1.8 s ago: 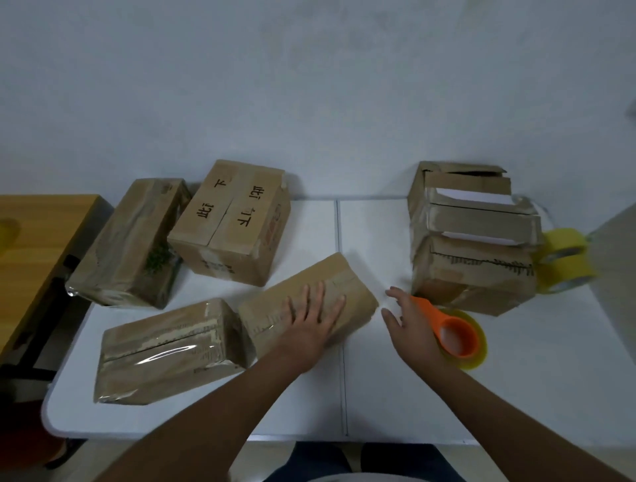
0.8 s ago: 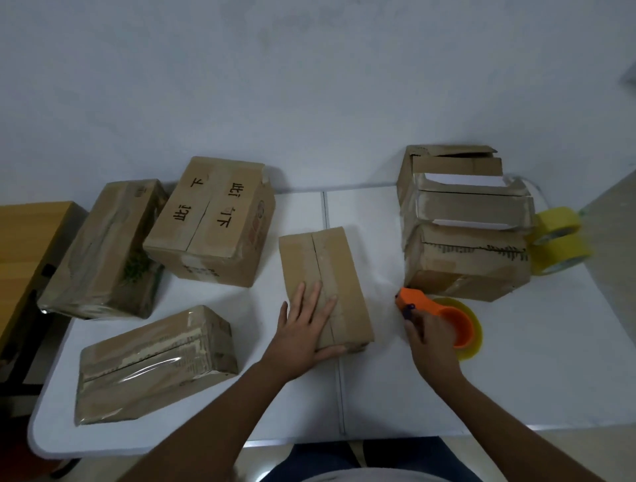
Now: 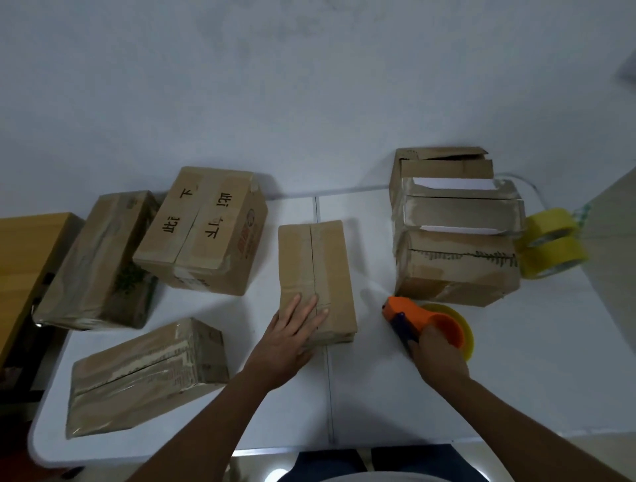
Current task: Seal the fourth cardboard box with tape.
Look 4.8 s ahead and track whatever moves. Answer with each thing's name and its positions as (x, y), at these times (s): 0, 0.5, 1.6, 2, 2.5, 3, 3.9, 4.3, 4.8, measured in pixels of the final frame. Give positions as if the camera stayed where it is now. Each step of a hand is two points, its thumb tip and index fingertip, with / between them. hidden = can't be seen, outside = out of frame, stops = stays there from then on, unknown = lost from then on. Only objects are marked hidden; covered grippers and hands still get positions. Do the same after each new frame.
orange and blue tape dispenser: (427, 326) (390, 323) (387, 327) (393, 321) (411, 318) (433, 322) (416, 309) (398, 331) (391, 334)
left hand: (314, 351)/(322, 306) (324, 328)/(329, 292) (331, 308)/(340, 310) (284, 307)/(291, 307) (275, 310)/(279, 311) (255, 314)/(259, 316) (295, 313)/(266, 318) (277, 303)/(251, 299) (241, 295)/(246, 298)
right hand: (412, 340)/(422, 341) (400, 305)/(399, 318) (369, 301)/(388, 312) (371, 299)/(391, 308) (386, 299)/(413, 306) (403, 300)/(442, 307) (391, 284)/(428, 295) (376, 305)/(411, 322) (370, 308)/(403, 327)

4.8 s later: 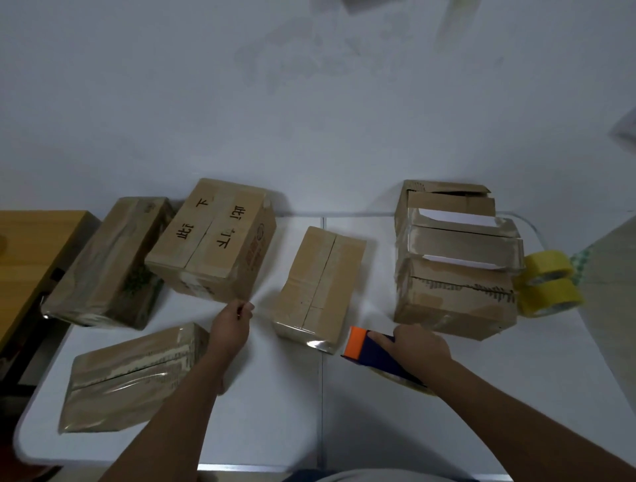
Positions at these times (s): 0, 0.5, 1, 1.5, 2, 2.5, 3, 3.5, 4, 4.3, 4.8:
plain oblong cardboard box: (321, 288) (321, 288) (322, 290) (322, 290) (322, 289) (315, 293) (312, 294) (311, 297) (311, 306) stops
orange and blue tape dispenser: (389, 358) (386, 359) (388, 361) (394, 365) (407, 362) (424, 363) (403, 353) (435, 348) (428, 359) stops
left hand: (245, 306)/(249, 309) (243, 305)/(245, 300) (264, 342)/(294, 323) (343, 324)/(347, 309) (349, 335)/(358, 312) (348, 332)/(349, 328) (346, 331)/(347, 330) (347, 333)/(349, 330) (347, 341)/(356, 323) (322, 325)/(331, 315) (325, 363)/(329, 328)
right hand: (370, 330)/(401, 352) (370, 331)/(399, 355) (374, 334)/(406, 357) (383, 339)/(411, 362) (398, 342)/(424, 353) (417, 341)/(435, 348) (397, 338)/(413, 337) (428, 329)/(447, 325) (400, 355)/(403, 340) (362, 357)/(365, 352) (374, 352)/(368, 352)

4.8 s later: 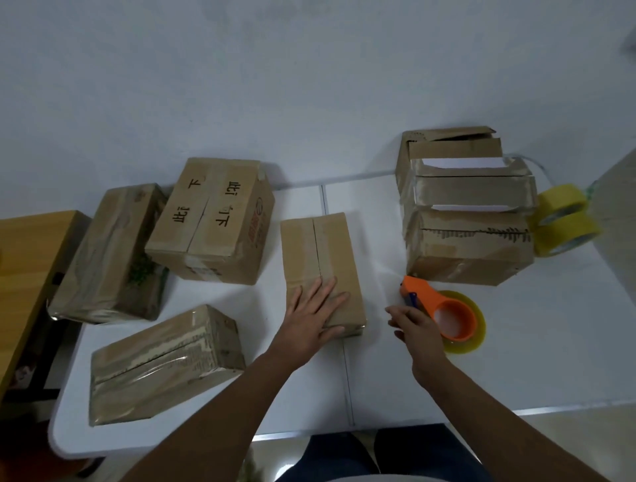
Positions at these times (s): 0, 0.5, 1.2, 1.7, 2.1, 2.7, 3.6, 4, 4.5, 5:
left hand: (345, 325)/(344, 293) (348, 343)/(344, 295) (344, 330)/(346, 288) (344, 325)/(347, 285) (344, 325)/(345, 285) (345, 327)/(346, 285) (260, 329)/(269, 328) (265, 335)/(276, 340) (277, 333)/(280, 336) (291, 320)/(289, 314)
right hand: (392, 310)/(386, 310) (390, 305)/(384, 310) (371, 295)/(366, 301) (361, 290)/(358, 293) (360, 310)/(358, 293) (363, 313)/(370, 312) (305, 332)/(301, 285) (299, 340)/(308, 295) stops

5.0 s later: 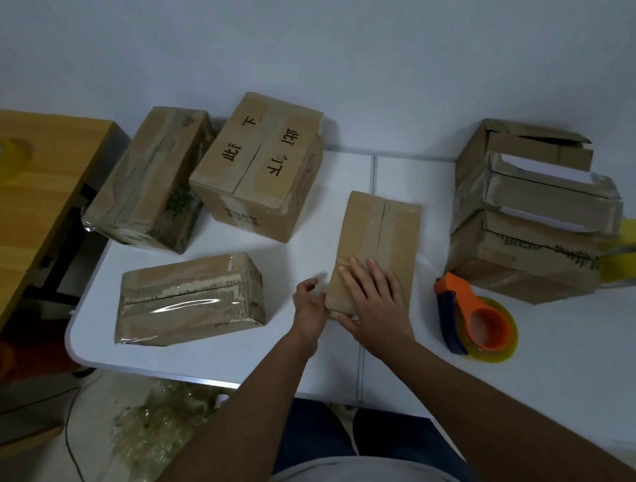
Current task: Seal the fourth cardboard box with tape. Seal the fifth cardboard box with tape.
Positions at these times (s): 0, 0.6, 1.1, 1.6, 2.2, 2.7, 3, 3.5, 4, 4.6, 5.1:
plain oblong cardboard box: (375, 258) (375, 258) (375, 258) (361, 239) (355, 173) (353, 178) stops
orange and blue tape dispenser: (475, 319) (475, 319) (475, 319) (475, 319) (468, 320) (473, 322) (489, 319) (498, 325) (519, 350) (514, 274) (469, 278)
small cardboard box with black print along seam: (523, 256) (523, 256) (523, 256) (523, 256) (523, 256) (523, 256) (523, 256) (549, 276) (515, 270) (447, 295) (447, 302)
left hand: (323, 288)/(320, 282) (328, 315)/(334, 295) (334, 314)/(328, 264) (399, 298)/(387, 246) (380, 216)/(391, 196) (413, 255)/(429, 240) (484, 250)/(492, 227) (538, 273)/(549, 246) (488, 268)/(511, 248) (403, 292)/(431, 271) (415, 280)/(423, 284)
right hand: (335, 311)/(347, 268) (332, 312)/(347, 269) (333, 320)/(342, 268) (409, 244)/(390, 244) (471, 279)/(468, 293) (464, 322)/(474, 324) (522, 312)/(522, 325) (537, 317)/(535, 323) (547, 334)/(562, 353) (545, 230)/(534, 267) (491, 244)/(493, 275)

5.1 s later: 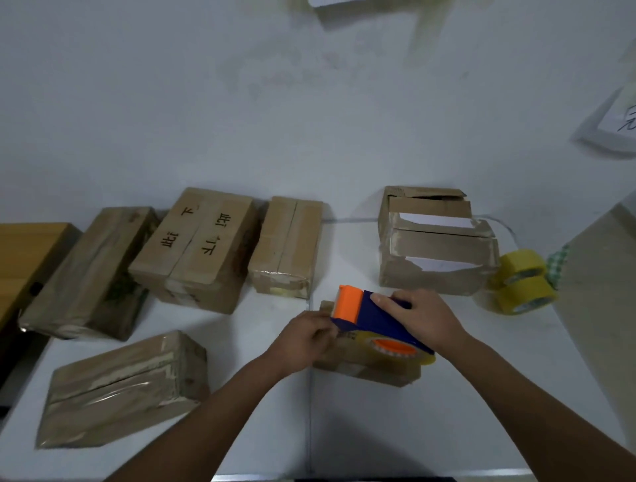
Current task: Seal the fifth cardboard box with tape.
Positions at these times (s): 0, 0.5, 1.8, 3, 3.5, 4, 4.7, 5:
orange and blue tape dispenser: (382, 323) (379, 321) (383, 328) (378, 327) (378, 326) (445, 345) (392, 351) (391, 352)
small cardboard box with black print along seam: (364, 353) (364, 353) (364, 353) (364, 353) (367, 346) (370, 341) (321, 342) (323, 341)
left hand: (332, 332)/(342, 335) (332, 316)/(337, 306) (281, 309)/(284, 318) (308, 319)/(320, 314) (350, 363)/(353, 299) (350, 361)/(355, 301) (298, 365)/(306, 300) (335, 319)/(325, 289)
right hand: (375, 291)/(392, 318) (373, 292)/(384, 312) (364, 302)/(396, 315) (364, 299)/(396, 313) (362, 300)/(392, 308) (417, 312)/(447, 330) (377, 329)/(396, 342) (378, 331)/(395, 343)

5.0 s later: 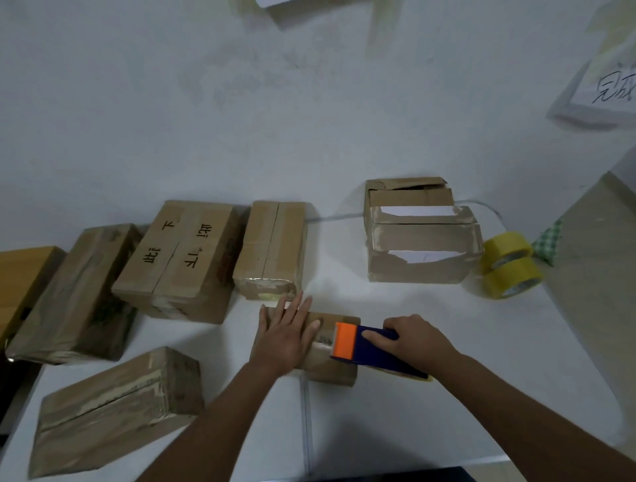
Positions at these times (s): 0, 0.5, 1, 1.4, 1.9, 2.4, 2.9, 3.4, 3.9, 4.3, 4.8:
orange and blue tape dispenser: (380, 349) (377, 349) (417, 356) (404, 358) (428, 359) (410, 355) (402, 353) (405, 355) (435, 337) (419, 343) (417, 348)
small cardboard box with black print along seam: (307, 345) (305, 343) (314, 340) (316, 338) (314, 340) (313, 347) (308, 348) (309, 351) (338, 332) (336, 327) (332, 323)
left hand: (318, 322)/(309, 292) (322, 328)/(321, 297) (324, 321)/(321, 293) (356, 326)/(342, 296) (355, 329)/(341, 302) (369, 334)/(349, 302) (362, 341)/(346, 317) (366, 341)/(350, 310) (375, 373)/(393, 336) (352, 383)/(352, 323) (334, 377)/(348, 321)
right hand: (364, 329)/(383, 340) (361, 329)/(382, 339) (398, 334)/(420, 351) (388, 336)/(411, 352) (413, 341)/(429, 354) (402, 341)/(399, 331) (393, 336)/(402, 337) (392, 327)/(405, 337) (431, 334)/(437, 321) (413, 353)/(399, 348) (368, 378)/(356, 378)

